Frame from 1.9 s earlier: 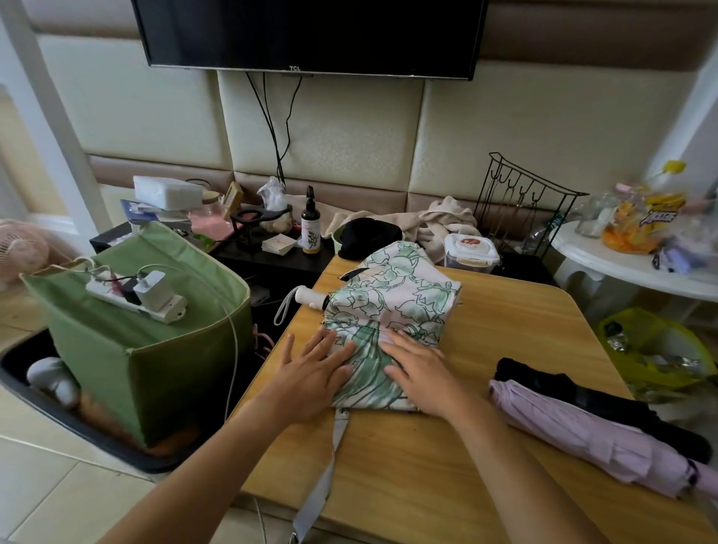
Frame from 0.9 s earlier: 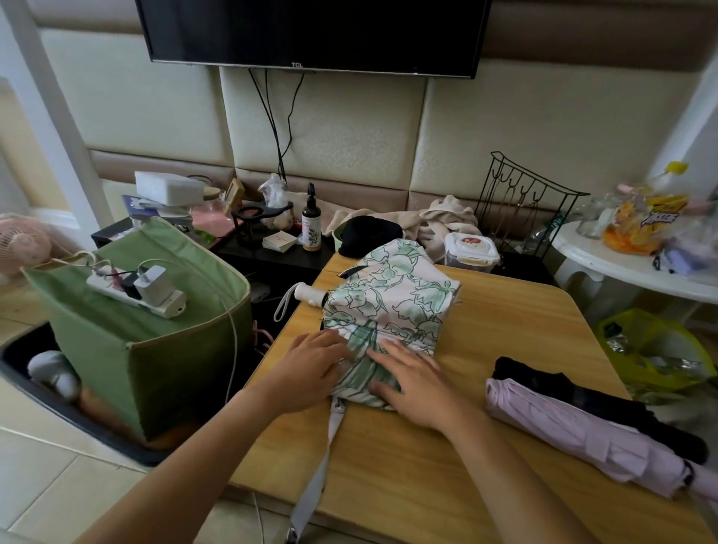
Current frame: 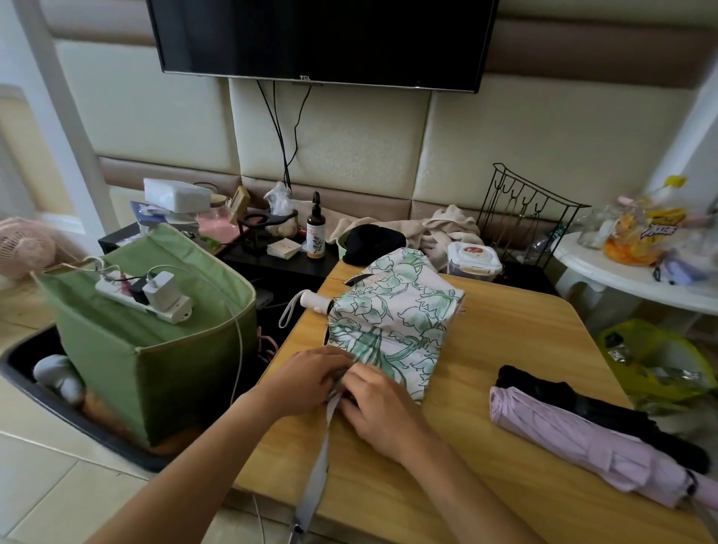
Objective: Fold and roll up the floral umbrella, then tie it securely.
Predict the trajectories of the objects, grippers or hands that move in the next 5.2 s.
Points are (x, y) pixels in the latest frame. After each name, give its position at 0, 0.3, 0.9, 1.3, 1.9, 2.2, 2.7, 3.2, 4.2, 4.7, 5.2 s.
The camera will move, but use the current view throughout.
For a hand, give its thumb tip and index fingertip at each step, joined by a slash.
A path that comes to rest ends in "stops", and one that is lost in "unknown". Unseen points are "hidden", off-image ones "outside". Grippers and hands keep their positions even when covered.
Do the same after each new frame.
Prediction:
left hand: (332, 373)/(354, 366) (354, 373)/(360, 356) (350, 368)/(351, 335) (380, 408)/(377, 356) (355, 364)/(362, 352) (316, 318)/(317, 321) (334, 320)/(344, 347) (344, 330)/(347, 337) (334, 323)/(337, 327) (392, 391)/(409, 352) (384, 370)/(395, 339)
right hand: (337, 392)/(342, 392) (364, 400)/(330, 397) (384, 384)/(388, 351) (426, 328)/(434, 335) (396, 363)/(402, 358) (399, 391)/(401, 392) (436, 353)/(436, 365) (430, 345)/(428, 368) (404, 365)/(414, 382) (401, 393)/(408, 387) (405, 382)/(417, 363)

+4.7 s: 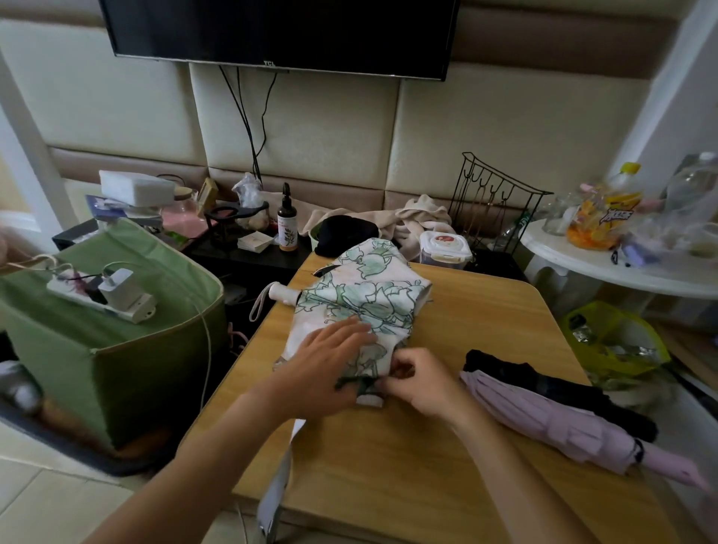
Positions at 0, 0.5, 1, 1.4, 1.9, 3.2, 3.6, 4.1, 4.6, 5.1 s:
left hand: (360, 381)/(377, 341) (353, 361)/(364, 329) (340, 356)/(358, 328) (353, 351)/(358, 325) (359, 356)/(363, 329) (281, 358)/(329, 327) (322, 358)/(326, 334) (346, 375)/(351, 345) (354, 383)/(361, 348) (342, 365)/(356, 353)
right hand: (370, 382)/(376, 376) (371, 371)/(383, 351) (372, 352)/(373, 355) (382, 353)/(385, 354) (370, 344)/(373, 348) (365, 385)/(375, 386) (358, 371)/(371, 381) (361, 381)/(341, 363) (396, 303)/(425, 285) (360, 355)/(360, 344)

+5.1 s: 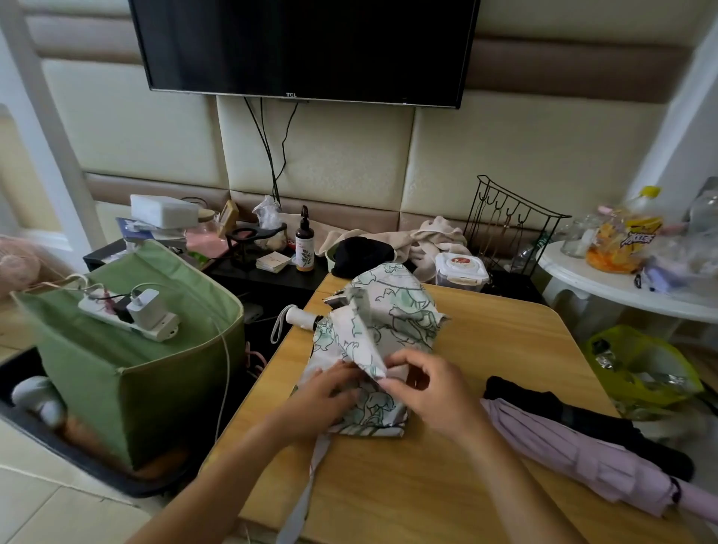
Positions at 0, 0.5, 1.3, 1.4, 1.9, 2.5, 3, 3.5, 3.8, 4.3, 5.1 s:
left hand: (361, 389)/(375, 377) (315, 316)/(344, 345) (330, 343)/(331, 348) (327, 341)/(330, 347) (314, 327)/(314, 353) (315, 344)/(304, 334) (371, 391)/(377, 353) (370, 408)/(374, 361) (370, 408)/(373, 360) (361, 380)/(372, 356) (327, 361)/(322, 370)
right hand: (380, 380)/(380, 368) (388, 420)/(379, 416) (401, 360)/(425, 364) (385, 375)/(413, 378) (379, 423)/(386, 400) (415, 416)/(416, 416) (368, 397)/(383, 354) (414, 354)/(411, 352) (417, 325)/(438, 306) (388, 360)/(385, 349) (390, 394)/(405, 401)

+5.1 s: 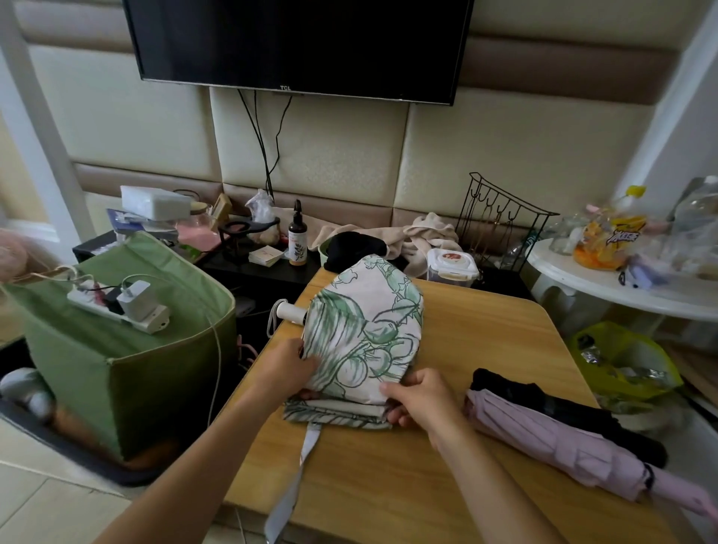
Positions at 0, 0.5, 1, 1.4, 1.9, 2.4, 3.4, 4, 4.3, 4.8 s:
left hand: (318, 353)/(313, 362) (371, 382)/(378, 345) (385, 402)/(376, 343) (299, 317)/(325, 324) (318, 327)/(324, 339) (314, 315)/(325, 334) (284, 313)/(327, 345) (326, 350)/(327, 349) (305, 367)/(321, 339) (302, 357)/(289, 344)
right hand: (379, 385)/(394, 392) (380, 376)/(413, 357) (379, 322)/(394, 302) (380, 369)/(377, 331) (377, 357)/(400, 334) (393, 340)/(395, 327) (373, 370)/(374, 375) (362, 412)/(361, 416) stops

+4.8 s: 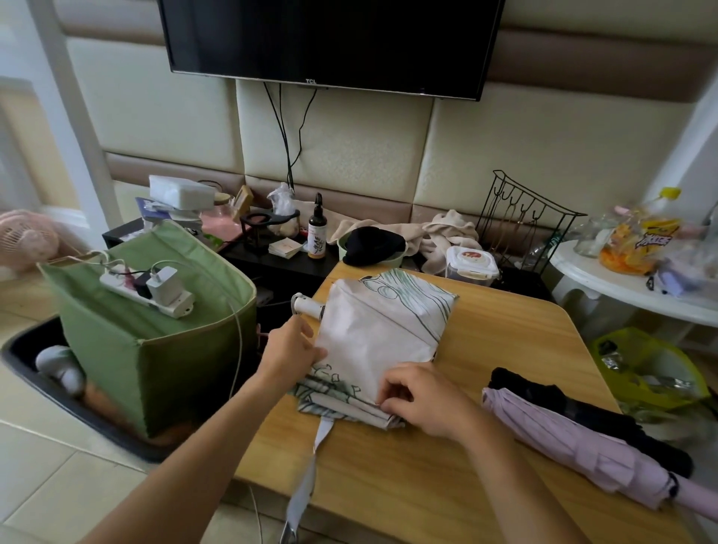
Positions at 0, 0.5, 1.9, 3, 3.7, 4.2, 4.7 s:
left hand: (322, 347)/(310, 334) (368, 388)/(389, 361) (350, 342)/(336, 298) (334, 310)/(332, 296) (311, 294)/(318, 297) (317, 298)/(325, 303) (320, 307)/(339, 340)
right hand: (383, 403)/(378, 404) (386, 412)/(382, 412) (400, 387)/(389, 376) (422, 346)/(414, 339) (417, 332)/(427, 356) (408, 346)/(418, 356) (400, 362)/(395, 352)

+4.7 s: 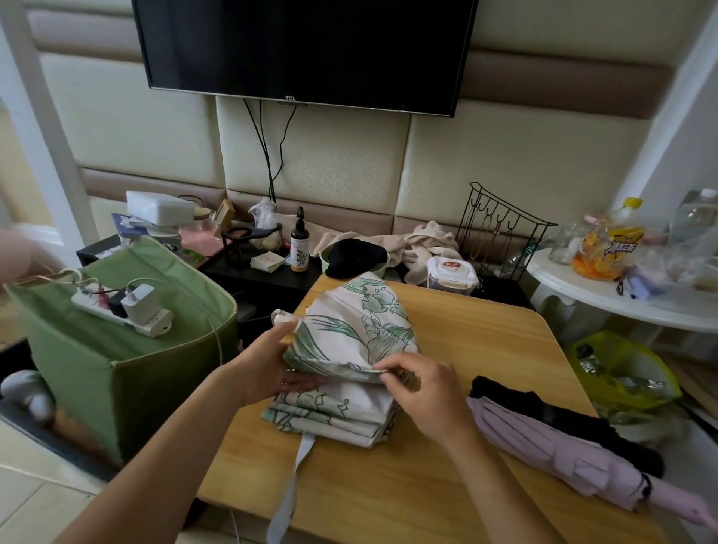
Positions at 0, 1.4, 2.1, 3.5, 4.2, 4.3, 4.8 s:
left hand: (300, 321)/(320, 355) (291, 317)/(287, 356) (281, 321)/(310, 385) (360, 349)/(362, 320) (376, 398)/(363, 341) (380, 408)/(363, 342) (378, 403)/(361, 340)
right hand: (381, 375)/(375, 365) (380, 384)/(384, 387) (392, 360)/(394, 365) (369, 419)/(368, 417) (400, 354)/(419, 340) (399, 347)/(422, 335) (375, 336)/(379, 315)

